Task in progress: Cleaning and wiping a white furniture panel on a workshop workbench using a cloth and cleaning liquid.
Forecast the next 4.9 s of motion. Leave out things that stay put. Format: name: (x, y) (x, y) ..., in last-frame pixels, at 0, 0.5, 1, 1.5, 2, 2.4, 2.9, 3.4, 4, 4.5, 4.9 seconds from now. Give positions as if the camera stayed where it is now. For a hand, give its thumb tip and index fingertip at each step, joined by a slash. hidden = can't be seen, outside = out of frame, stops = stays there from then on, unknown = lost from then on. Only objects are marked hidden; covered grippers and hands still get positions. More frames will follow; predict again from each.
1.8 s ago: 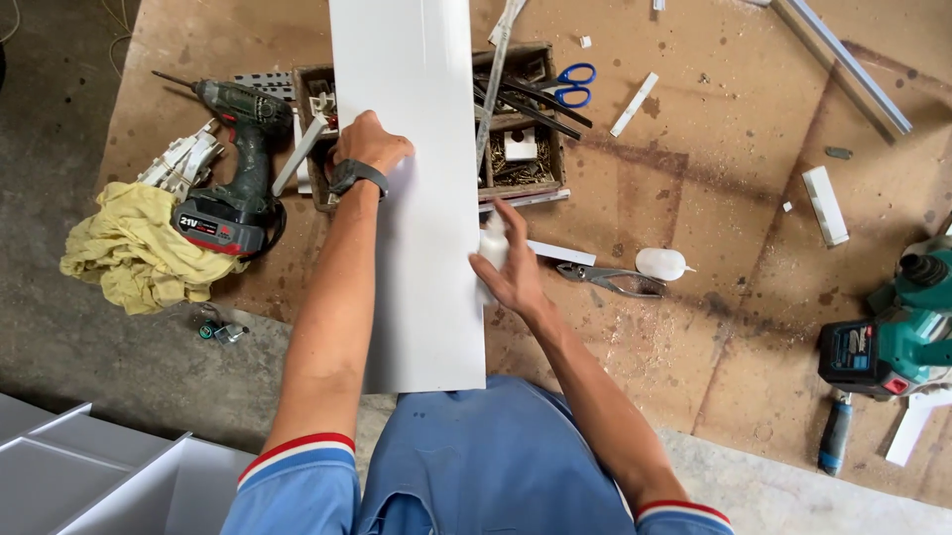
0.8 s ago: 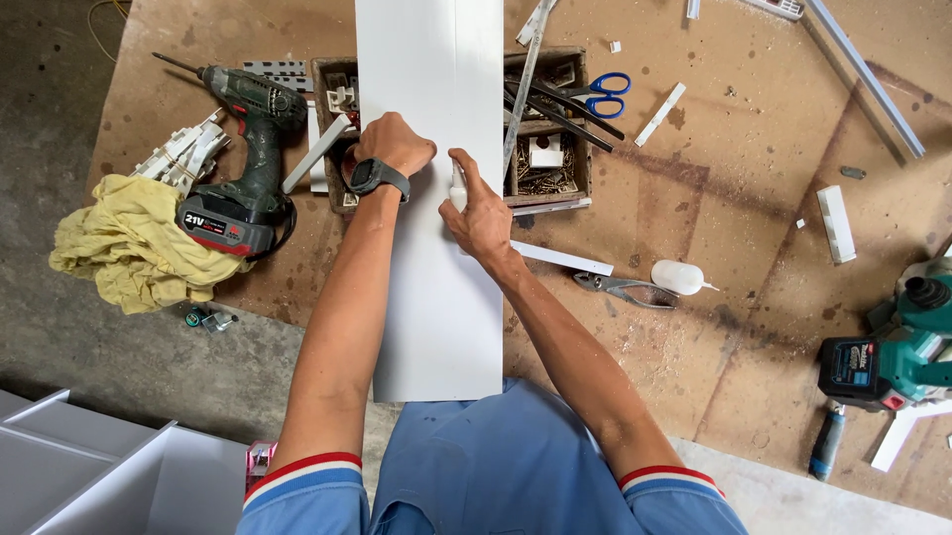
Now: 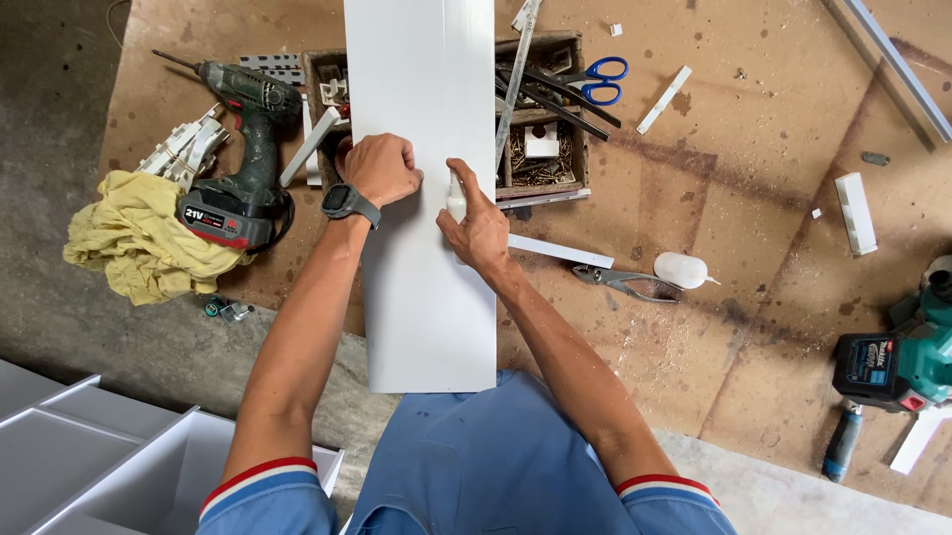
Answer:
small white spray bottle: (457, 205) (456, 207) (455, 208) (453, 209) (451, 212) (460, 207) (475, 197) stops
left hand: (411, 176)/(406, 175) (409, 176)/(407, 178) (416, 171)/(409, 172) (413, 175)/(410, 169) (388, 171)/(401, 158) (411, 151)/(411, 143) (447, 92)/(440, 90) (445, 98)/(441, 95) (443, 104)/(440, 97) (437, 101)/(432, 104) (445, 101)/(441, 107)
right hand: (445, 214)/(455, 157) (446, 218)/(452, 160) (446, 217)/(450, 161) (446, 221)/(449, 164) (444, 221)/(446, 167) (449, 217)/(458, 162) (460, 205)/(475, 152) stops

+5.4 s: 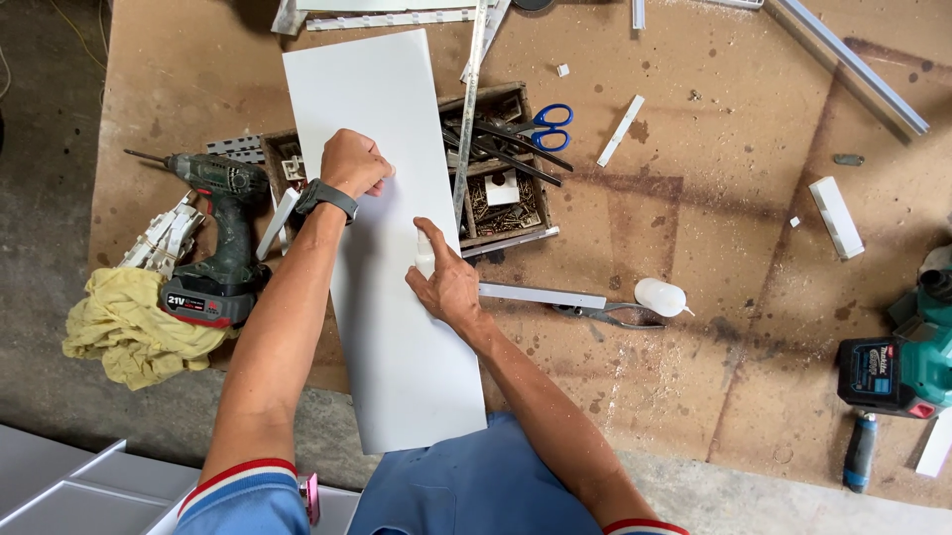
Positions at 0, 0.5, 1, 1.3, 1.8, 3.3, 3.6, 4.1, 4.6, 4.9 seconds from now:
small white spray bottle: (425, 260) (425, 259) (420, 202) (414, 200) (420, 206) (423, 208) (452, 211) (477, 216) (487, 232) (475, 255)
left hand: (386, 170)/(381, 175) (386, 167)/(380, 174) (385, 167)/(379, 174) (390, 164)/(381, 174) (380, 159)/(377, 163) (377, 161)/(384, 154) (374, 152)/(379, 146) (410, 137)/(417, 137) (426, 107)/(429, 105) (423, 215)/(426, 214)
right hand: (413, 270)/(422, 218) (412, 271)/(421, 217) (411, 213)/(413, 161) (407, 210)/(408, 160) (413, 219)/(421, 163) (413, 219)/(424, 161) (432, 215)/(458, 166) (460, 220)/(489, 173) (470, 239)/(494, 192) (460, 263)/(473, 213)

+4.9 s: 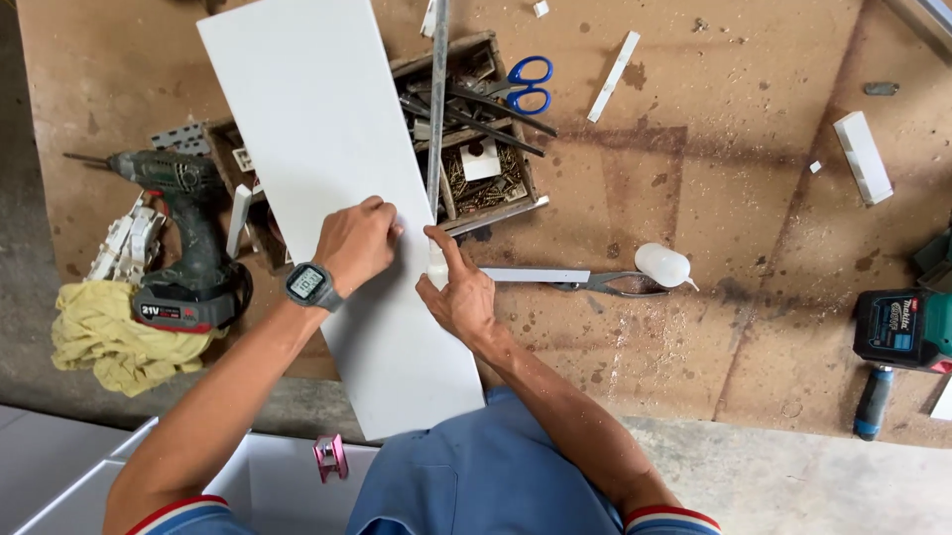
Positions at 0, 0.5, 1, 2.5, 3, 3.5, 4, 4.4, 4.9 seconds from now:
small white spray bottle: (437, 269) (425, 282) (428, 288) (430, 292) (431, 298) stops
left hand: (382, 225)/(385, 224) (394, 240)/(391, 247) (387, 238)/(391, 238) (385, 232)/(377, 232) (360, 212)/(362, 206) (377, 212)/(376, 208) (372, 209)/(376, 204) (367, 209)/(372, 211) (372, 217)/(375, 216)
right hand: (422, 278)/(430, 225) (418, 292)/(419, 241) (421, 296)/(426, 243) (424, 304)/(428, 252) (424, 309)/(426, 259) (426, 314)/(420, 266) stops

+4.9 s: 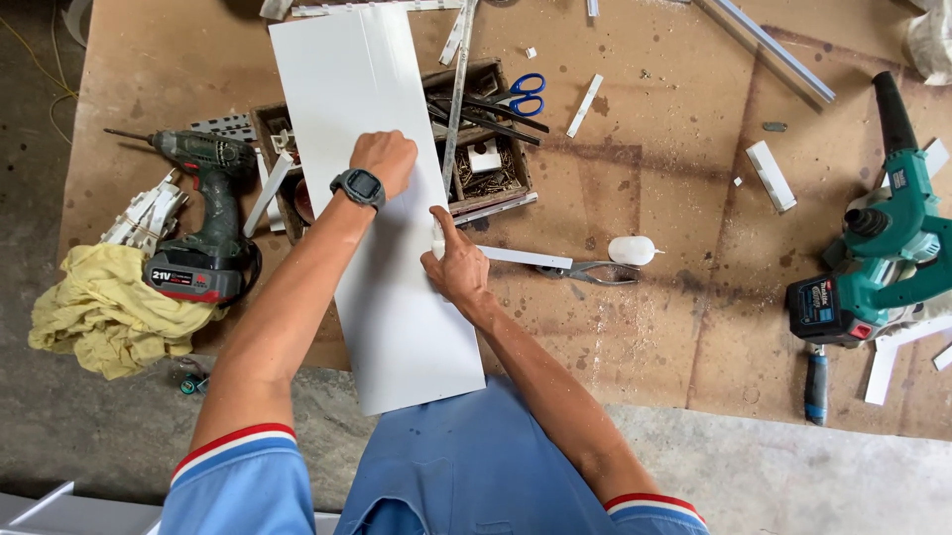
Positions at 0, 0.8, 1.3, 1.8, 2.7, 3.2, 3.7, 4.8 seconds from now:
long white furniture panel: (378, 205) (378, 205) (378, 205) (378, 205) (378, 205) (386, 209) (389, 192) (394, 187)
small white spray bottle: (439, 245) (440, 246) (438, 240) (437, 219) (395, 254) (372, 198) (332, 141) (331, 141)
left hand: (390, 171)/(393, 172) (393, 168)/(394, 167) (394, 175)/(396, 171) (397, 180)/(403, 178) (364, 227)/(355, 231) (322, 171)/(302, 169) (304, 123)/(301, 135) (304, 123)/(306, 126)
right hand: (432, 257)/(436, 207) (432, 257)/(436, 208) (432, 251)/(437, 201) (428, 226)/(435, 181) (389, 260)/(381, 218) (368, 205)/(359, 156) (331, 150)/(315, 103) (335, 148)/(312, 98)

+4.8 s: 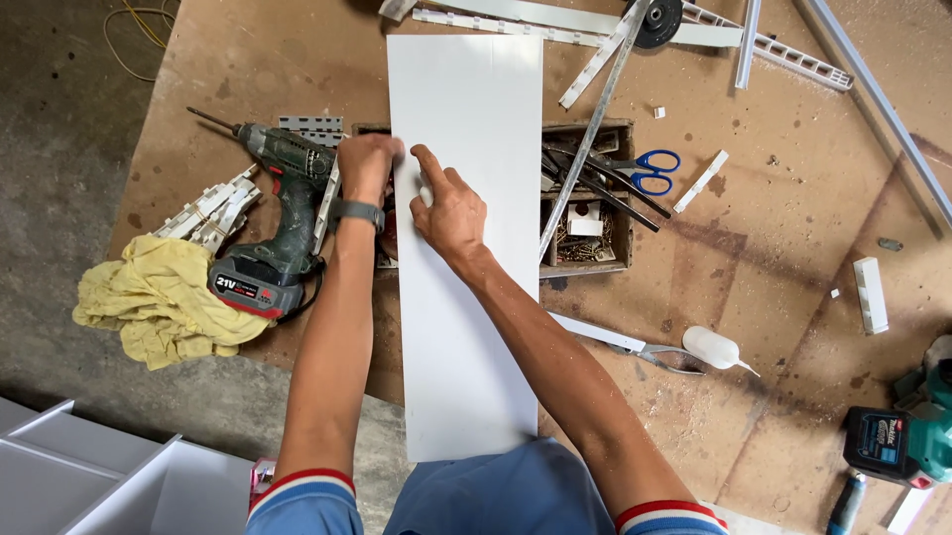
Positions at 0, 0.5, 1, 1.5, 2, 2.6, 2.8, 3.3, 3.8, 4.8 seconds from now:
small white spray bottle: (427, 193) (428, 186) (429, 181) (432, 180) (434, 185) (464, 128) (462, 118) (495, 168) (497, 201) (500, 227)
left hand: (396, 151)/(396, 153) (399, 135)/(390, 138) (393, 88)/(386, 87) (380, 45)/(383, 46) (381, 41)/(379, 49) (400, 55)/(394, 59) (419, 84)/(387, 66) (448, 85)/(374, 26) (445, 59)/(360, 7) (403, 46)/(388, 51)
right hand: (428, 199)/(420, 145) (428, 192)/(421, 139) (431, 188)/(423, 133) (432, 189)/(427, 133) (434, 193)/(429, 136) (451, 130)/(470, 75) (452, 119)/(468, 68) (480, 164)/(510, 119) (486, 195)/(509, 152) (487, 219)/(506, 179)

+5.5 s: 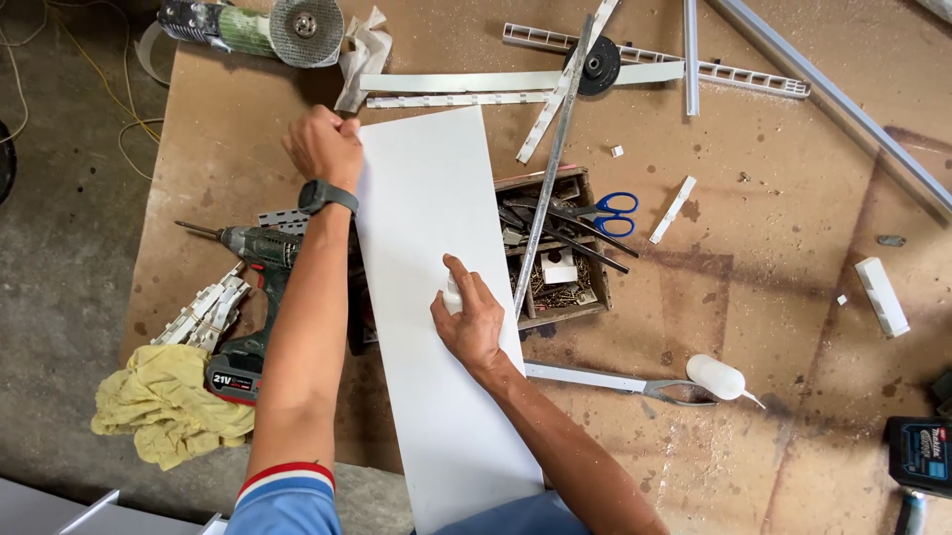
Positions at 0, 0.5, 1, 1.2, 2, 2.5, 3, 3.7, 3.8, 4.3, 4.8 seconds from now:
long white furniture panel: (445, 308) (445, 308) (445, 308) (445, 308) (435, 340) (424, 329) (436, 324) (430, 339) (430, 339) (430, 339) (433, 322)
small white spray bottle: (452, 297) (470, 290) (501, 255) (525, 264) (531, 525) (527, 514) (460, 460) (476, 524) outside outside outside
left hand: (355, 122)/(346, 130) (443, 131)/(431, 138) (462, 169)/(448, 175) (463, 162)/(447, 170) (393, 489)/(373, 481) (394, 478)/(386, 491) (414, 405)/(340, 401) (437, 484)/(361, 474) (416, 488)/(354, 487) (461, 513)/(377, 532) (488, 493)/(495, 487)
right hand: (442, 293)/(448, 253) (458, 285)/(472, 247) (484, 251)/(510, 217) (509, 257)/(537, 222) (513, 517)/(516, 452) (505, 511)/(515, 485) (462, 465)/(441, 437) (476, 530)/(455, 501) outside/(453, 521) outside/(494, 530) outside

